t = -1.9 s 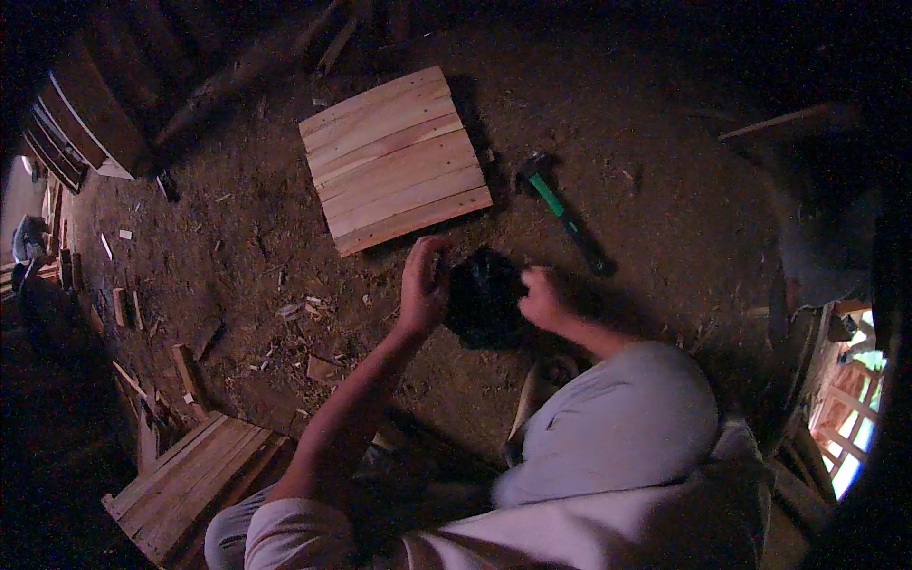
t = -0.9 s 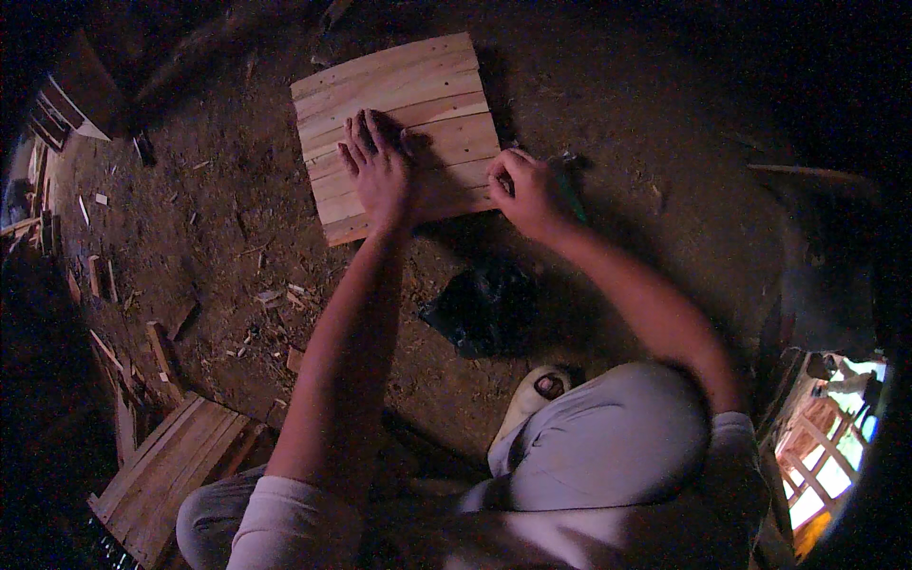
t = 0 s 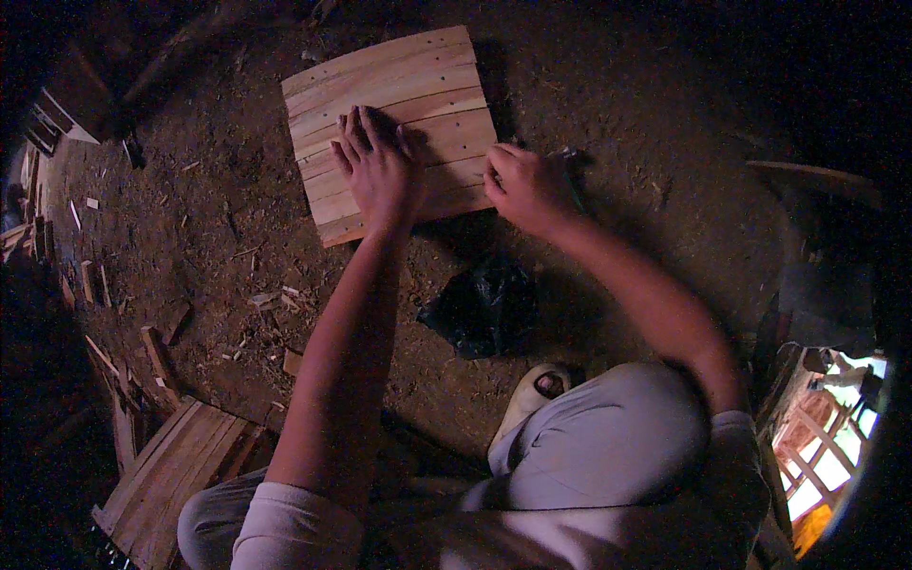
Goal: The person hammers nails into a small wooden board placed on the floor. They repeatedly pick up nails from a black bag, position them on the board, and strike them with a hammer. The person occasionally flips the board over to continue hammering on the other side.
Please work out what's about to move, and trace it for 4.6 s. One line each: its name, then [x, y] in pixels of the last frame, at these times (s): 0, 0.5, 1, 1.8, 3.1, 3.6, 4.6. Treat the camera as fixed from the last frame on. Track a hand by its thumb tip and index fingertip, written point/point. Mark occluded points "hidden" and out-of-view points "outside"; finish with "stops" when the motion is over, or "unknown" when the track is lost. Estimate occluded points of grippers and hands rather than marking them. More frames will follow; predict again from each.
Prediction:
left hand: [399, 130]/[361, 109] [399, 131]/[362, 111] [454, 173]/[451, 140] [471, 179]/[469, 161] [175, 544]/[166, 518] [162, 535]/[156, 509] [154, 503]/[156, 484]
right hand: [487, 171]/[495, 168] [482, 169]/[491, 162] [484, 166]/[482, 155] [517, 248]/[523, 219] [671, 434]/[662, 433] [702, 408]/[691, 407] [692, 450]/[679, 448]

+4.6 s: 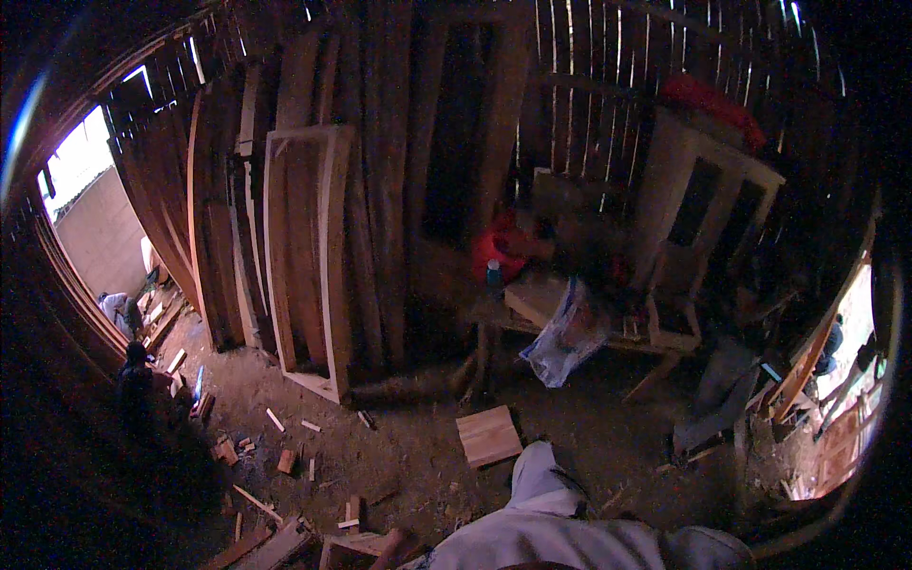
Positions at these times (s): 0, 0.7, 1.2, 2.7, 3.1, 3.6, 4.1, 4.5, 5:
left hand: [414, 519]/[413, 517] [439, 552]/[435, 550] outside/[435, 564] [439, 555]/[433, 560] [461, 544]/[457, 544] [503, 479]/[502, 479] [504, 438]/[501, 437] stops
right hand: [594, 491]/[593, 496] [621, 485]/[619, 491] [635, 489]/[633, 495] [585, 441]/[586, 444] [594, 486]/[596, 489] [568, 471]/[570, 470] [555, 455]/[560, 451] [550, 457]/[555, 453] [538, 446]/[543, 444]

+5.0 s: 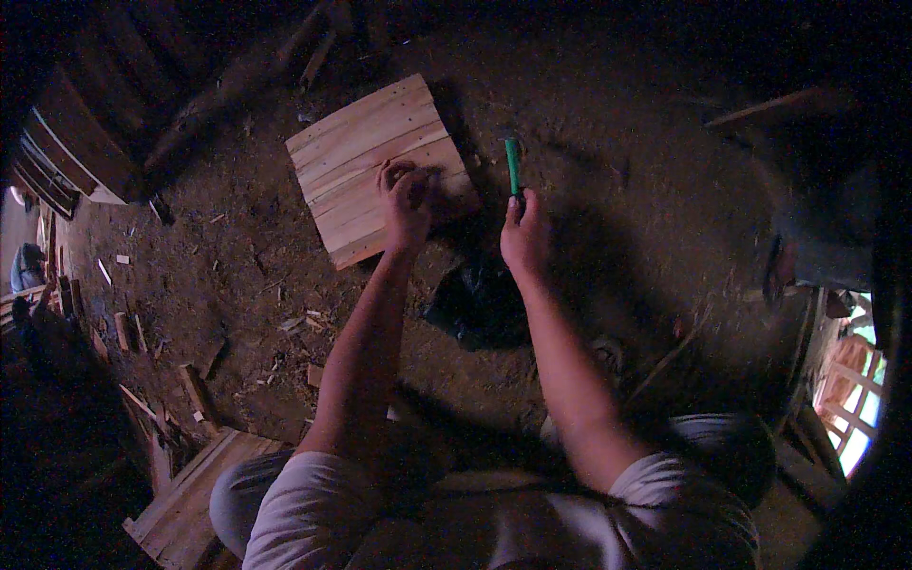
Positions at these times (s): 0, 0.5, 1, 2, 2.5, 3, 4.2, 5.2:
green-handled claw hammer: [514, 181] [497, 185] [497, 186] [500, 194] [490, 195] [484, 202] [501, 150] [477, 216]
left hand: [431, 184]/[427, 176] [430, 191]/[425, 181] [438, 190]/[432, 184] [443, 199]/[439, 186] [445, 202]/[444, 186] [446, 201]/[443, 185] [419, 220]/[414, 181] unknown
right hand: [512, 201]/[525, 194] [500, 211]/[509, 205] [499, 212]/[509, 205] [544, 217]/[542, 197] [530, 225]/[529, 205] [530, 228]/[529, 207] [523, 185]/[526, 177] [507, 261]/[515, 259]

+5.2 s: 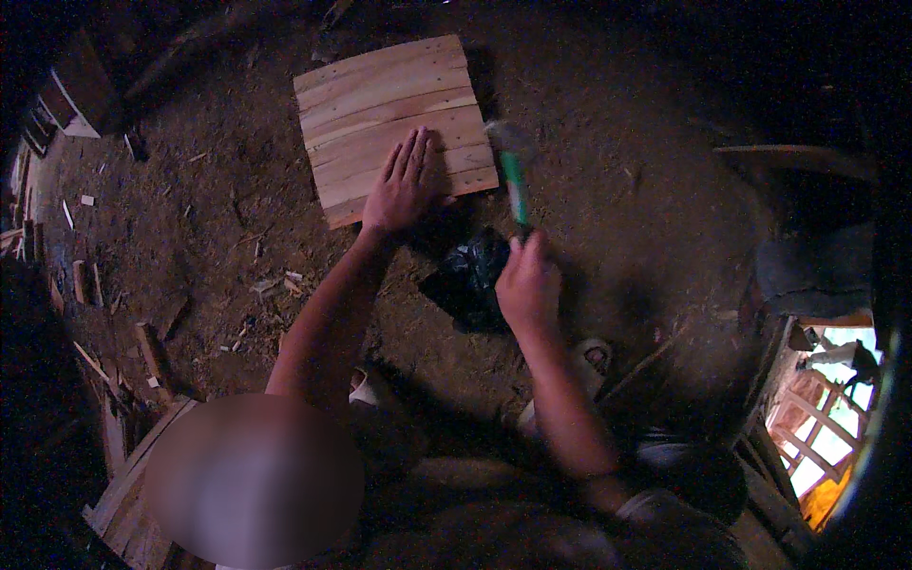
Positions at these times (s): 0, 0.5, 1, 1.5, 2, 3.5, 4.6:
green-handled claw hammer: [517, 194] [522, 184] [499, 205] [551, 171] [495, 206] [492, 209] [621, 216]
right hand: [520, 246]/[527, 245] [513, 247]/[521, 245] [512, 250]/[519, 250] [524, 235]/[534, 237] [516, 247]/[527, 246] [499, 239]/[510, 244] [649, 240]/[661, 235]

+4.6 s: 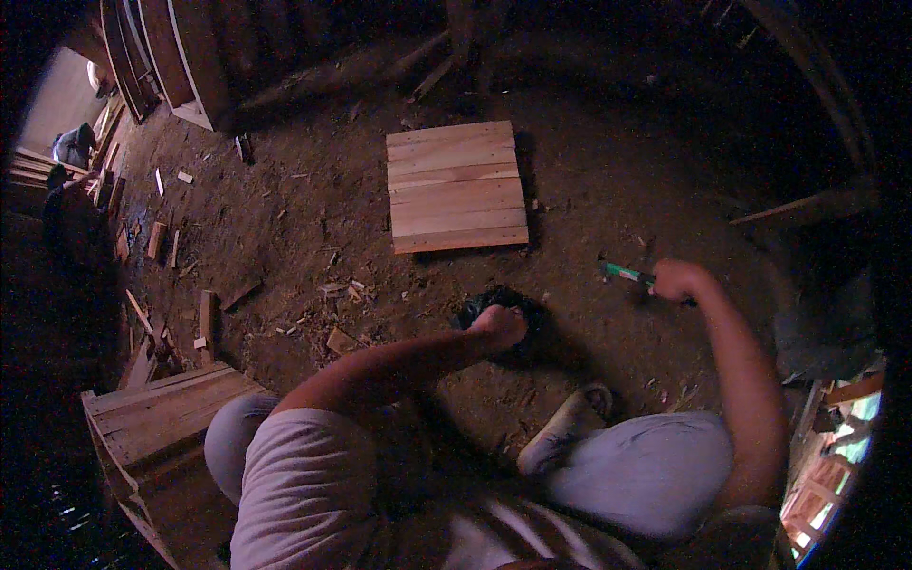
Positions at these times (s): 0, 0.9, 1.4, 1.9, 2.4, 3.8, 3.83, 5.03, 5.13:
green-handled claw hammer: [630, 274] [634, 275] [495, 182] [467, 164] [468, 162] [465, 162] [465, 162] [438, 190] [437, 178]
small metal nail: hidden hidden [367, 171] [400, 169] [399, 169] [401, 173] stops
left hand: [513, 333]/[512, 328] [505, 311]/[503, 307] [369, 173]/[367, 173] [408, 181]/[402, 177] [404, 187]/[402, 178] [403, 187]/[399, 179] [402, 188]/[399, 179] [410, 188]/[408, 176] [410, 188]/[408, 176]
right hand: [654, 294]/[666, 291] [642, 294]/[655, 289] [510, 208]/[520, 205] [473, 186]/[492, 170] [469, 184]/[491, 171] [467, 184]/[490, 171] [467, 184]/[490, 171] [461, 220]/[464, 204] [460, 216]/[463, 200]

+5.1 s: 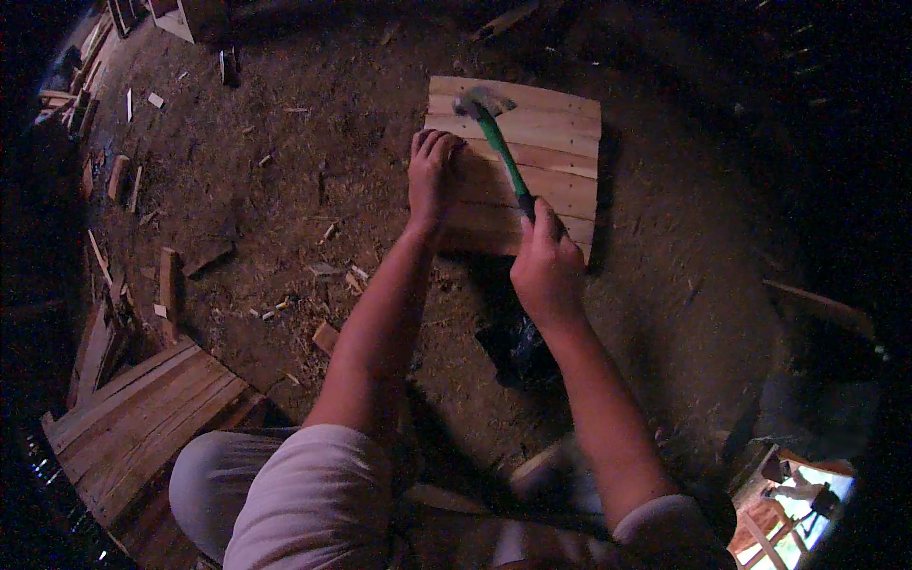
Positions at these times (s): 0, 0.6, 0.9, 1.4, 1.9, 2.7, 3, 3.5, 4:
green-handled claw hammer: [509, 162] [509, 170] [506, 174] [529, 159] [496, 169] [509, 170] [511, 171] [533, 165] [503, 160]
left hand: [455, 154]/[457, 139] [456, 151]/[456, 139] [455, 152]/[457, 138] [441, 145]/[441, 130] [422, 133]/[391, 119] [436, 131]/[403, 121] [434, 126]/[400, 114] [437, 130]/[405, 120] [430, 138]/[407, 133]
right hand: [528, 225]/[537, 203] [528, 227]/[538, 205] [524, 229]/[534, 208] [534, 224]/[542, 217] [523, 231]/[534, 223] [526, 231]/[537, 228] [527, 229]/[538, 226] [528, 232]/[541, 220] [513, 225]/[528, 225]

